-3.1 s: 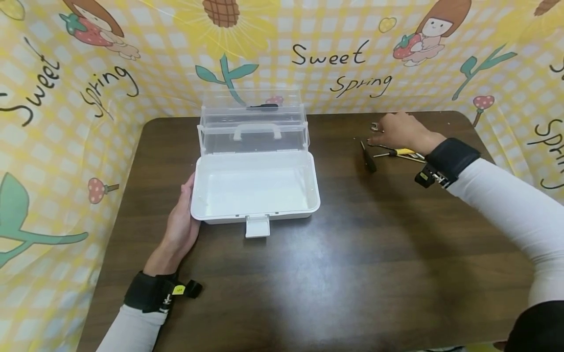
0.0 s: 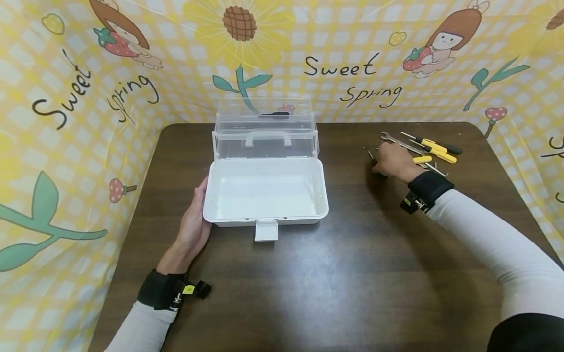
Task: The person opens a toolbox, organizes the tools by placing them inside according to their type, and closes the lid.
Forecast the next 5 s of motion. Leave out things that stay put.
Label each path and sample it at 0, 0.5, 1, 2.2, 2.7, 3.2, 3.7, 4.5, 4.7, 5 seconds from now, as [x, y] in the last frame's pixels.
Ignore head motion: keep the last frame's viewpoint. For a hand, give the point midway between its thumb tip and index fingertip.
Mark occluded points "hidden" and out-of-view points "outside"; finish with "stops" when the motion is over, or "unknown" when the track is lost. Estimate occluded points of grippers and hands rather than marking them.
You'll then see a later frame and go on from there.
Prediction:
small black screwdriver: [376, 164] [376, 164] [378, 159] [362, 117] [337, 105] [311, 93] [297, 98] [281, 101] [277, 103] [276, 107]
right hand: [369, 168] [368, 169] [371, 163] [364, 120] [334, 112] [308, 99] [296, 100] [278, 108] [275, 109] [271, 111]

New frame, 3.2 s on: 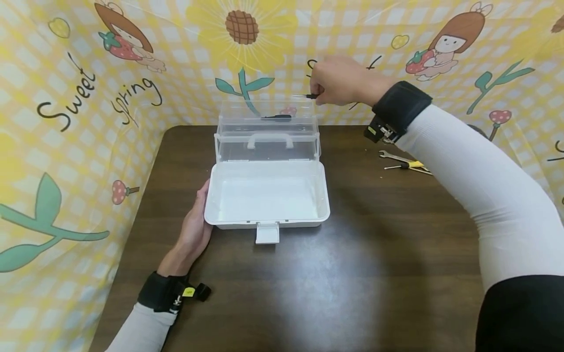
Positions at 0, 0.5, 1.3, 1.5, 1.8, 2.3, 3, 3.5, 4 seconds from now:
small black screwdriver: [313, 96] [299, 101] [283, 104] [279, 106] [278, 110] [278, 112] stops
right hand: [309, 102] [298, 103] [280, 111] [277, 112] [273, 113] [270, 113] [271, 111] [275, 108] [296, 102]

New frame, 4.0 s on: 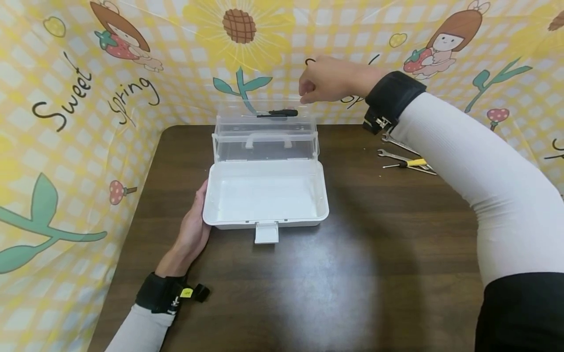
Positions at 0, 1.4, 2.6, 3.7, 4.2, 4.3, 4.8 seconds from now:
yellow-handled screwdriver with black collar: [407, 164] [407, 164] [407, 164] [404, 161] [408, 155] [408, 153] [400, 147]
right hand: [294, 101] [392, 123] [403, 164] [399, 164] [403, 156] [403, 154] [398, 150]

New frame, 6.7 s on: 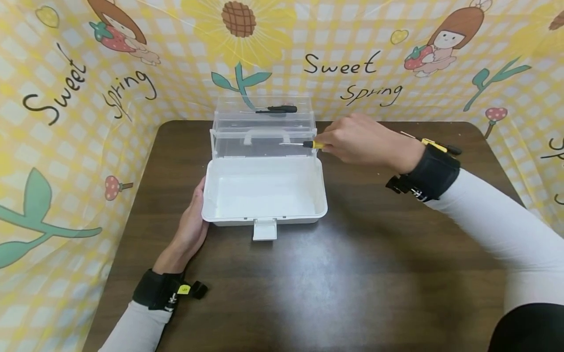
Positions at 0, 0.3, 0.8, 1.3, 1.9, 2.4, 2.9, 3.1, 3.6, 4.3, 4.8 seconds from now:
yellow-handled screwdriver with black collar: [314, 145] [299, 147] [279, 156] [276, 162] stops
right hand: [311, 146] [296, 149] [277, 157] [273, 164] [274, 166] [271, 166] [279, 156] [290, 149] [339, 132] [375, 132] [385, 141]

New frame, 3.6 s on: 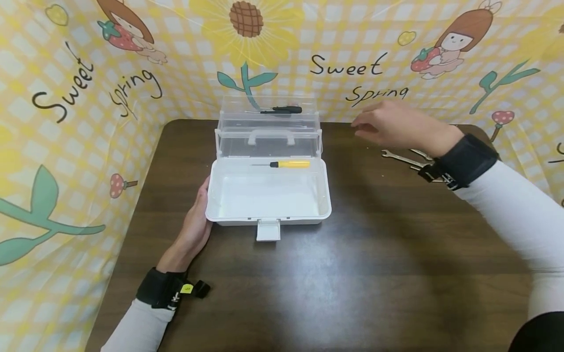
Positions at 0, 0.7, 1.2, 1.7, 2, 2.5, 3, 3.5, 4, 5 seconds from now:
silver open-ended wrench: [407, 159] [407, 159] [407, 159] [407, 159] [407, 159] [405, 160] [405, 160] [405, 156] [407, 155] [390, 151]
right hand: [344, 133] [381, 134] [390, 143] [389, 155] [388, 161] [390, 161] [394, 162] [391, 157] [390, 156] [375, 151]

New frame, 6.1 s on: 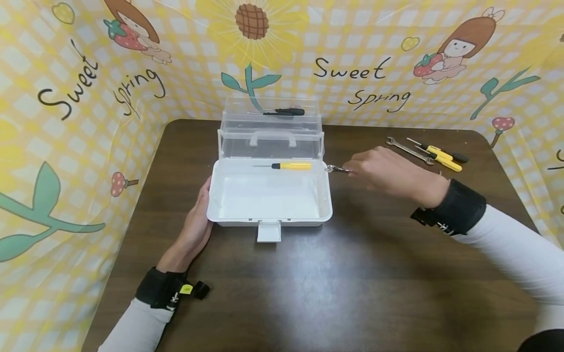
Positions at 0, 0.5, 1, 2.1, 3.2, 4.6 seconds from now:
silver open-ended wrench: [353, 172] [322, 183] [292, 193] [290, 211] stops
right hand: [340, 174] [311, 183] [280, 194] [273, 211] [275, 210] [365, 162]

